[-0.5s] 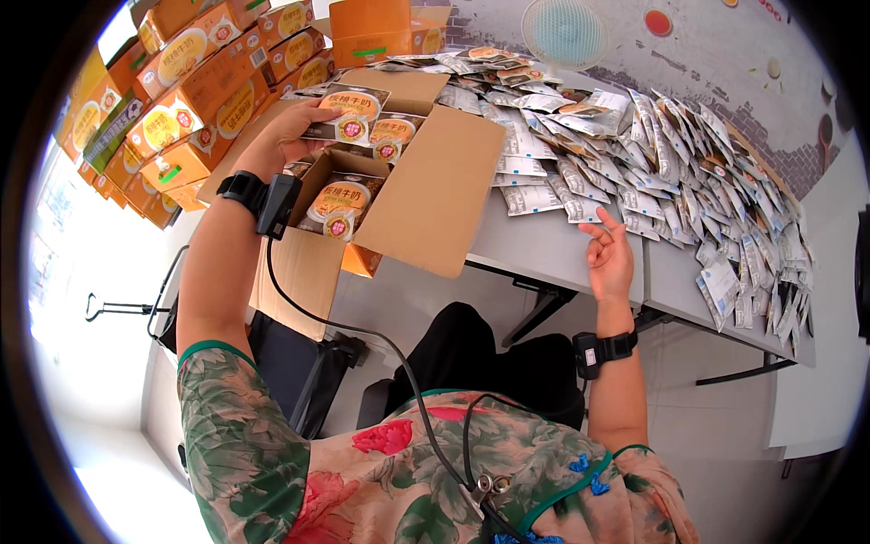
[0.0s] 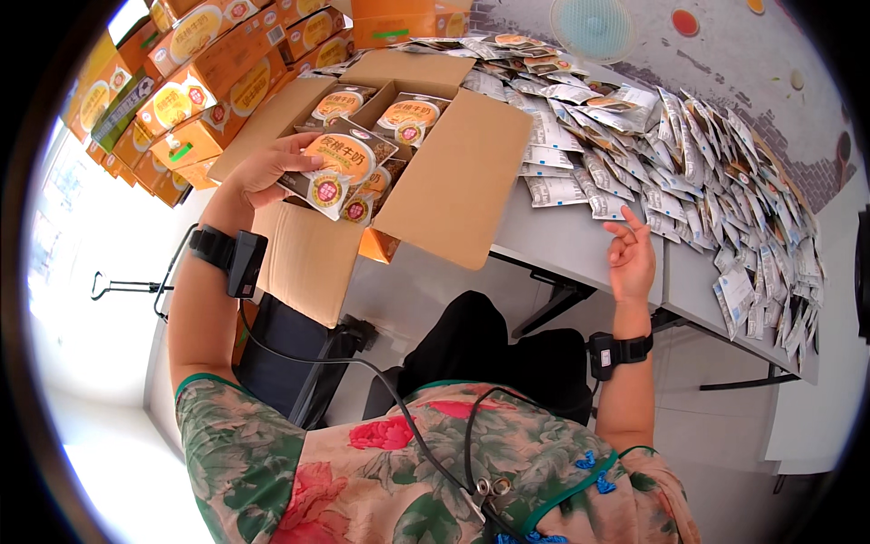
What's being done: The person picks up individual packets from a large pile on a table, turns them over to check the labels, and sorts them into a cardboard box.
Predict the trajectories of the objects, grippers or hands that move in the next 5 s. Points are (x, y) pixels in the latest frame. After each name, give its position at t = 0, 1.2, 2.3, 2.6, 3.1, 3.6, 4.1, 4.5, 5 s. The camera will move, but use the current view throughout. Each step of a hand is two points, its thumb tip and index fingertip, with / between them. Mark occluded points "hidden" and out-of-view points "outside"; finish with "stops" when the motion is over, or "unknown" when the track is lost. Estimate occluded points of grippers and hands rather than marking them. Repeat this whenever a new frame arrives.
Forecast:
brown and orange walnut milk packet: (337, 163) (358, 183) (364, 187) stops
left hand: (324, 155)/(338, 141) (361, 166)/(363, 185) (406, 99)/(401, 114) (408, 105)/(407, 121) (405, 107)/(399, 122) (401, 106)/(388, 119) (407, 103)/(398, 124) (395, 76)/(389, 78) (189, 144)/(202, 144)
right hand: (650, 227)/(624, 211) (648, 228)/(623, 212) (644, 229)/(619, 213) (644, 229)/(619, 213) (642, 227)/(617, 212) (641, 227)/(617, 213) (640, 228)/(618, 213) (643, 228)/(620, 213) (611, 229)/(597, 218)

